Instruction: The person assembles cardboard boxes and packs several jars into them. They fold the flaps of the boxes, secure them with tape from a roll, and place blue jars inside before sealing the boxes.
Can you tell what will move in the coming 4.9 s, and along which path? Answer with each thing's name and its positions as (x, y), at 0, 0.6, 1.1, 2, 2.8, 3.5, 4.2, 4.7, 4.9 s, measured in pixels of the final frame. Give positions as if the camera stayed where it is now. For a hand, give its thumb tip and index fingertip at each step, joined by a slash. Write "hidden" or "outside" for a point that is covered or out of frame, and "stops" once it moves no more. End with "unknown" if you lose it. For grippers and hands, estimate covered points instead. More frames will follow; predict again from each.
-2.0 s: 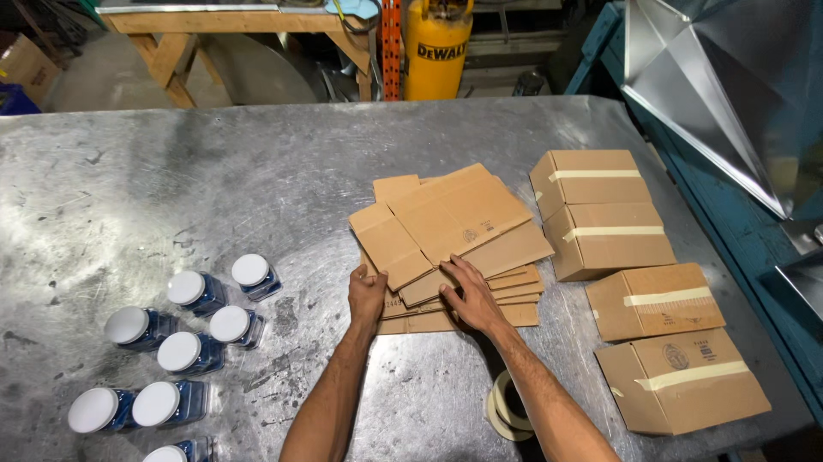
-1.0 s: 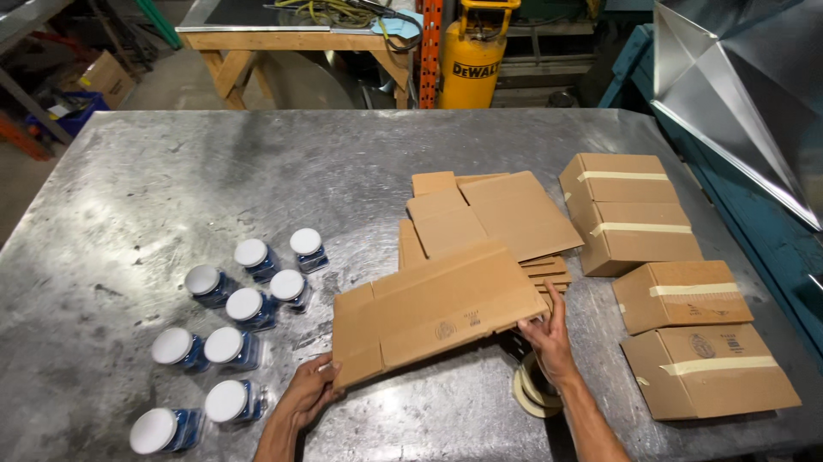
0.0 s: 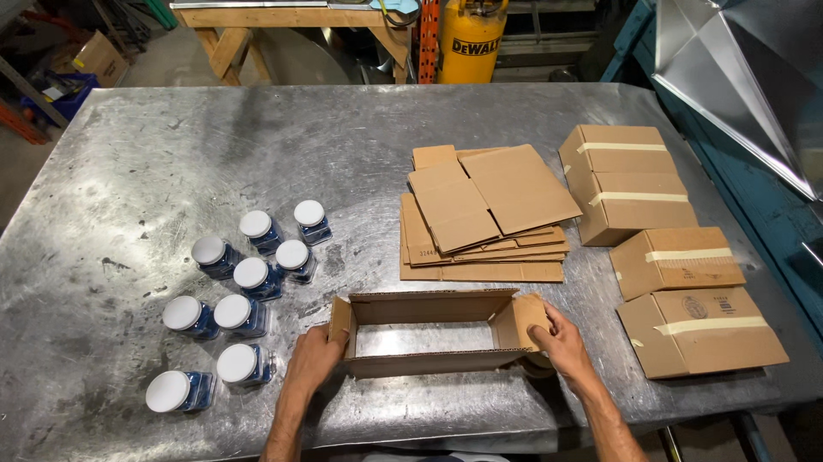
masking tape roll: (540, 359) (540, 359) (540, 359) (540, 359) (540, 359) (540, 359) (540, 359) (544, 340) (543, 341)
left hand: (345, 331)/(342, 340) (339, 332)/(318, 312) (342, 326)/(331, 307) (339, 327)/(338, 289) (339, 317)/(334, 321) (375, 354)/(368, 318) (374, 337)/(370, 323) (408, 353)/(403, 328) (408, 352)/(403, 328)
right hand: (532, 329)/(534, 295) (534, 329)/(540, 298) (535, 328)/(540, 294) (528, 330)/(528, 280) (530, 330)/(534, 303) (511, 337)/(508, 311) (508, 338)/(507, 322) (557, 382)/(544, 346) (545, 375)/(544, 358)

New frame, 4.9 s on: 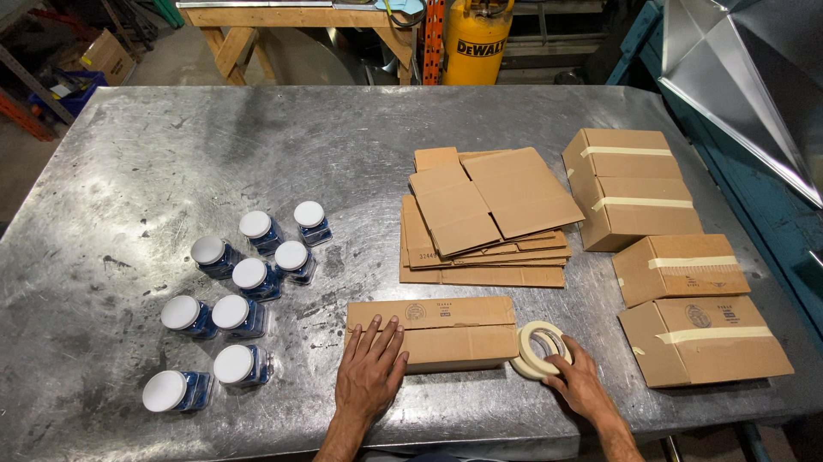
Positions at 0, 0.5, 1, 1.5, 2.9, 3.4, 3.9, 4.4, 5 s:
masking tape roll: (544, 346) (545, 341) (598, 313) (604, 306) (570, 308) (452, 297) (443, 318) (457, 317) (447, 318)
left hand: (406, 355)/(402, 331) (406, 356)/(402, 333) (403, 356)/(401, 332) (404, 357)/(401, 334) (404, 360)/(401, 337) (405, 362)/(401, 338) (417, 310)/(410, 300) (417, 300)/(414, 301) (407, 315)/(408, 319)
right hand: (545, 380)/(544, 364) (541, 369)/(542, 349) (609, 341)/(609, 316) (609, 333)/(614, 307) (597, 315)/(591, 300) (466, 303)/(471, 278) (459, 319)/(457, 299) (452, 325)/(462, 283) (447, 344)/(447, 312)

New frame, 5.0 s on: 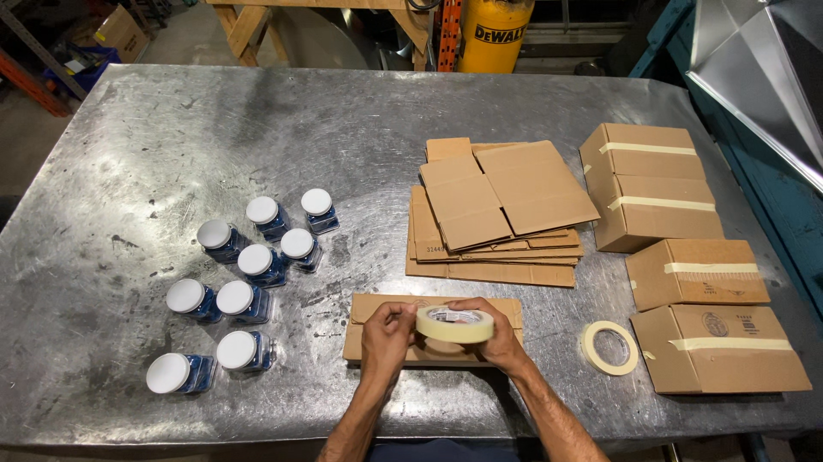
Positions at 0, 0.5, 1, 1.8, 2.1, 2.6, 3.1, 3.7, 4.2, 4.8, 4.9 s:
masking tape roll: (454, 323) (448, 311) (437, 314) (431, 319) (431, 321) (434, 313) (513, 318) (568, 317) (556, 325) (548, 325) (548, 324)
left hand: (412, 310)/(413, 314) (370, 306)/(368, 312) (346, 305)/(344, 308) (351, 312)/(348, 313) (344, 309)/(332, 307) (364, 305)/(351, 306) (363, 306)/(350, 307) (364, 306)/(350, 307) (364, 303)/(351, 306) (347, 312)/(351, 309) (349, 310)/(352, 308)
right hand: (452, 341)/(453, 308) (465, 320)/(464, 310) (457, 325)/(460, 311) (453, 330)/(453, 314) (452, 331)/(451, 313) (453, 325)/(451, 306) (512, 327)/(510, 306) (547, 316)/(545, 305) (538, 325)/(535, 315) (538, 327)/(524, 318) (537, 327)/(523, 318)

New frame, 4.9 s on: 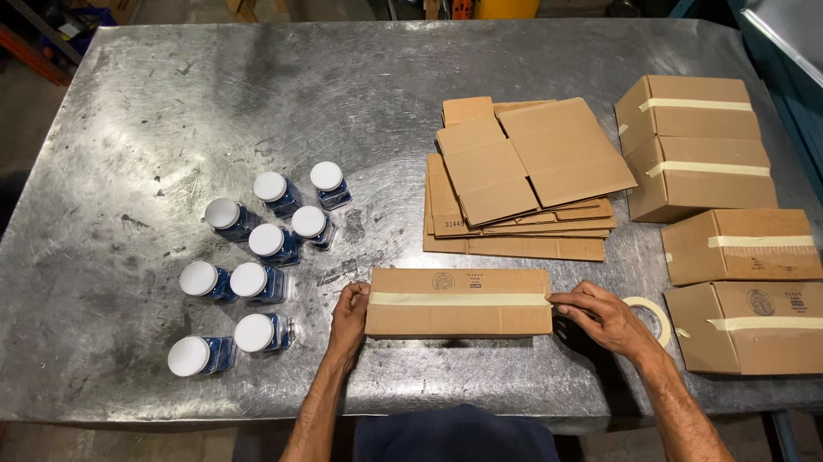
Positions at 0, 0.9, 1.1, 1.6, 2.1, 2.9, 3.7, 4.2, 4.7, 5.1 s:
long cardboard box: (459, 303) (455, 304) (455, 301) (459, 304) (452, 302) (451, 304) (452, 308) (445, 301) stops
masking tape roll: (576, 308) (574, 310) (573, 308) (576, 312) (578, 312) (589, 306) (578, 303) (606, 319) (600, 324) (600, 327)
left hand: (364, 291)/(367, 289) (513, 347)/(515, 305) (452, 332)/(450, 294) (417, 321)/(395, 270) (539, 296)/(550, 273) (557, 296)/(548, 292) (558, 299)/(550, 295) (544, 303)/(547, 257) (542, 302)/(540, 256) (552, 284)/(541, 250)
right hand: (564, 310)/(549, 300) (566, 310)/(547, 297) (567, 310)/(547, 295) (564, 308)/(548, 292) (565, 308)/(564, 286) (569, 298)/(560, 290) (562, 293)/(560, 294) (578, 326)/(587, 298) (569, 341)/(570, 315) (566, 318)/(566, 302)

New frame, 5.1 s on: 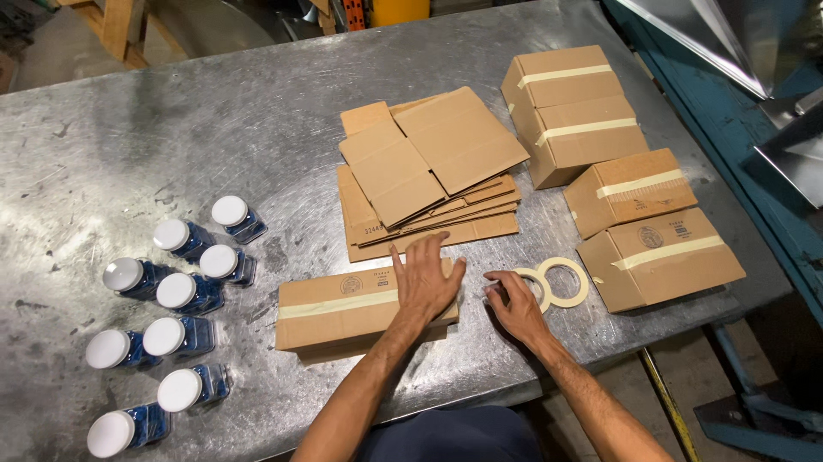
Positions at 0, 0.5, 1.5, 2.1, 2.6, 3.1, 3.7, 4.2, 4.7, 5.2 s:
long cardboard box: (366, 308) (368, 309) (379, 307) (387, 273) (388, 311) (384, 306) (385, 314) stops
left hand: (461, 264)/(446, 235) (294, 309)/(271, 291) (281, 323)/(289, 317) (297, 333)/(284, 302) (292, 329)/(293, 317) (290, 333)/(277, 325) (329, 374)/(293, 328) (329, 368)/(290, 322) (239, 282)/(227, 267) (232, 275)/(214, 242)
right hand: (489, 292)/(485, 278) (453, 291)/(456, 276) (481, 265)/(468, 273) (494, 239)/(478, 243) (477, 270)/(462, 272) (470, 282)/(483, 257) (457, 280)/(442, 257) (463, 282)/(445, 261) stops

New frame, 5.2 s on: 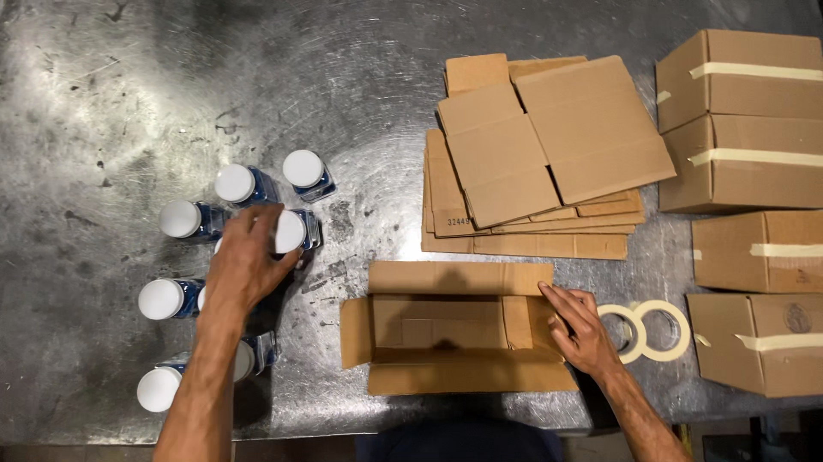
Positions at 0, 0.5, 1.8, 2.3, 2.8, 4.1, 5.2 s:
blue jar with white lid: (294, 231) (489, 334) (496, 329) stops
blue jar with white lid: (246, 252) (246, 252) (247, 247) (293, 259) (427, 334) stops
left hand: (300, 255)/(284, 209) (497, 367)/(492, 314) (256, 265)/(239, 222) (304, 277)/(274, 233) (438, 361)/(435, 317) (363, 294)/(365, 285) (373, 317)/(365, 279)
right hand: (552, 318)/(541, 288) (563, 311)/(543, 287) (561, 308)/(544, 283) (562, 309)/(544, 284) (560, 312)/(540, 287) (597, 304)/(592, 271) (550, 330)/(558, 307)

